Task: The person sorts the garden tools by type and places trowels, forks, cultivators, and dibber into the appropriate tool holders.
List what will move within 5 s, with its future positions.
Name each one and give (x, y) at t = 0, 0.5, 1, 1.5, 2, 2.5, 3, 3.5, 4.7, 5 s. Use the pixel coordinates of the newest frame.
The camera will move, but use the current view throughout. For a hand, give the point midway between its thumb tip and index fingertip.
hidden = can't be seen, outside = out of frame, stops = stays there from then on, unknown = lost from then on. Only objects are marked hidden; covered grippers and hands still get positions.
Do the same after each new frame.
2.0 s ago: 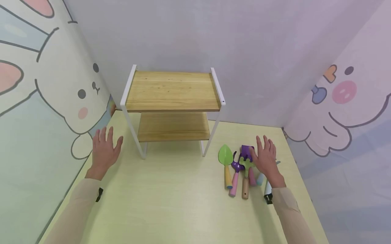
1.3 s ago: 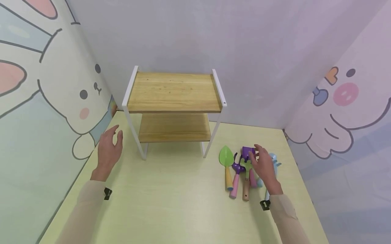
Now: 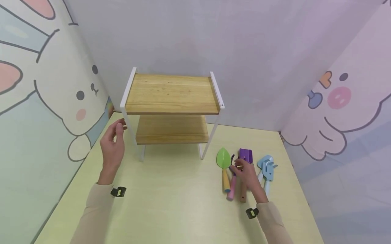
green trowel with yellow handle: (225, 169) (225, 169) (225, 169) (225, 170) (226, 170) (227, 169) (229, 166) (230, 164) (225, 160) (220, 157)
right hand: (234, 166) (228, 172) (226, 176) (226, 178) (227, 178) (230, 177) (233, 174) (234, 173) (231, 174) (226, 172)

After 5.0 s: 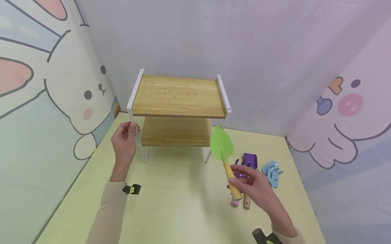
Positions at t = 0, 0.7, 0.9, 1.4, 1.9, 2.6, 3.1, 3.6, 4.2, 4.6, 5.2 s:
green trowel with yellow handle: (225, 161) (215, 152) (211, 147) (203, 135) (197, 122) (185, 109) (178, 101) (171, 98) (166, 96) (164, 93) (160, 90)
right hand: (231, 177) (221, 168) (216, 163) (207, 150) (200, 136) (186, 119) (178, 109) (169, 104) (163, 100) (160, 97) (155, 94)

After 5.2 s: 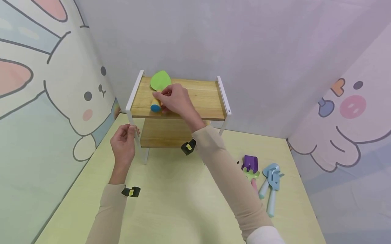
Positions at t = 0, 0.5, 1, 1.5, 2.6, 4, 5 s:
right hand: (154, 95) (157, 94) (164, 97) (175, 104) (190, 129) (209, 154) (222, 173)

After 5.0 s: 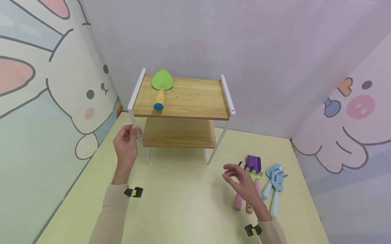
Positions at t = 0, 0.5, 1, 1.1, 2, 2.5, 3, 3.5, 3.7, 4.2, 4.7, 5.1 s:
purple cultivator with pink handle: (241, 185) (241, 185) (241, 185) (241, 185) (241, 183) (239, 183) (239, 183) (242, 182) (243, 180) stops
right hand: (225, 173) (233, 180) (238, 186) (239, 187) (241, 193) (240, 195) (239, 194) (242, 190) (243, 188) (242, 187) stops

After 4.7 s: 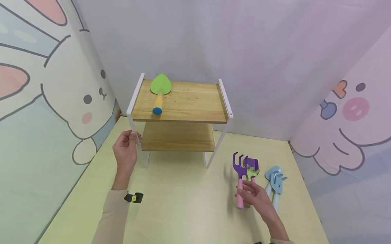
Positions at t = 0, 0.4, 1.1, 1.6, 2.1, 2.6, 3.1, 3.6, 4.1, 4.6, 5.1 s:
purple cultivator with pink handle: (240, 179) (241, 177) (241, 175) (236, 175) (229, 174) (220, 170) (212, 165) (204, 158) (198, 153) (192, 149) (186, 145)
right hand: (241, 188) (241, 187) (242, 185) (237, 187) (231, 188) (221, 183) (212, 177) (204, 170) (198, 163) (191, 158) (185, 154)

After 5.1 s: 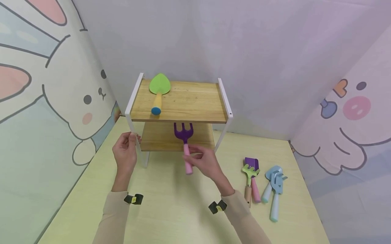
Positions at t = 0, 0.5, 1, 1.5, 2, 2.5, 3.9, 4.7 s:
purple cultivator with pink handle: (186, 145) (181, 141) (175, 138) (169, 134) (165, 133) (160, 131) stops
right hand: (185, 154) (179, 148) (173, 144) (165, 140) (161, 139) (157, 137) (163, 134) (170, 141)

